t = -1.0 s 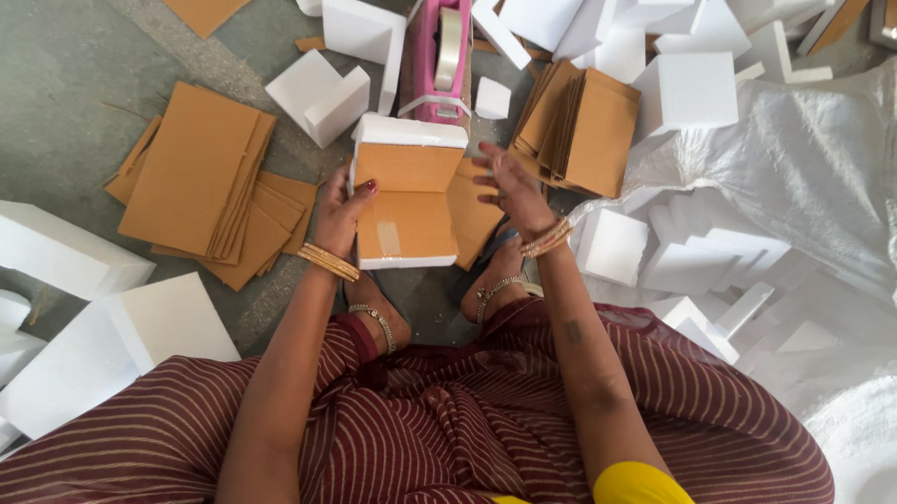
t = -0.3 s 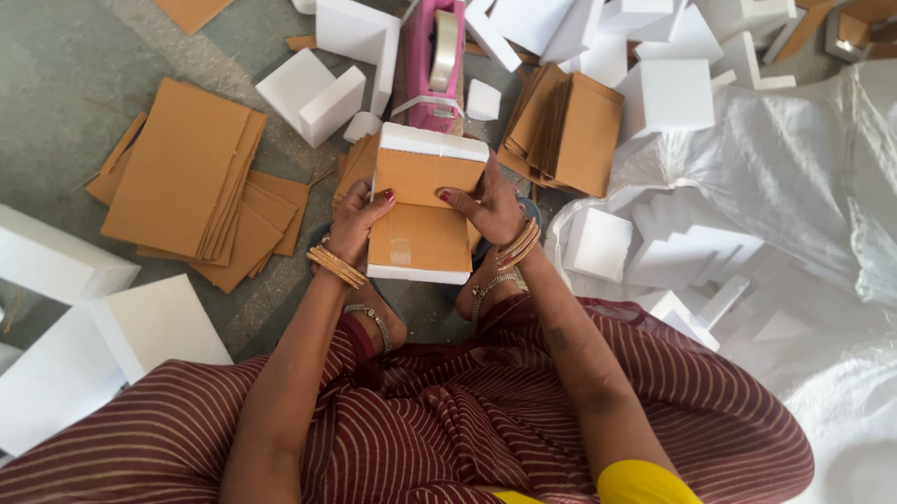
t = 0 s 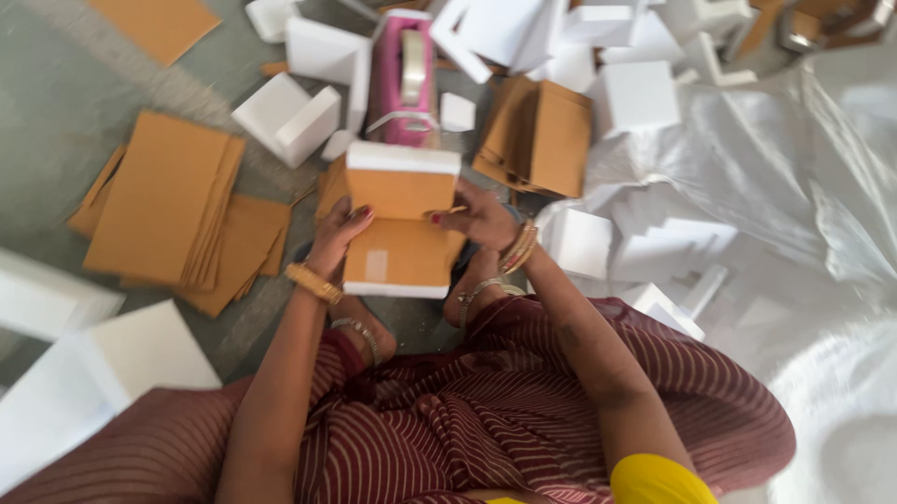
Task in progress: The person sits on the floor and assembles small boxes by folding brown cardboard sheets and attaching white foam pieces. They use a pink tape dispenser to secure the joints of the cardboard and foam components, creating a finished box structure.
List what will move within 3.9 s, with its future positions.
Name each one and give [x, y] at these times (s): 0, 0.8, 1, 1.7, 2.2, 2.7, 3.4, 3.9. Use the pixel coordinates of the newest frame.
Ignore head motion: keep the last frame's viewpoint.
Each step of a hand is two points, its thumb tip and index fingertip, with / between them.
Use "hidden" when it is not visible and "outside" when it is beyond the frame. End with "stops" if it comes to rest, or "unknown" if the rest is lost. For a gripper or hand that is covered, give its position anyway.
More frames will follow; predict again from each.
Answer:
creased brown cardboard sheets: [334, 189] [334, 189] [334, 189] [334, 189] [334, 189] [334, 189] [397, 216] [390, 216]
left hand: [366, 215]/[371, 204] [363, 243]/[357, 222] [357, 246]/[349, 223] [340, 237]/[325, 207] [341, 236]/[322, 202] [335, 231]/[318, 206] [336, 221]/[320, 214] [315, 218]/[313, 216]

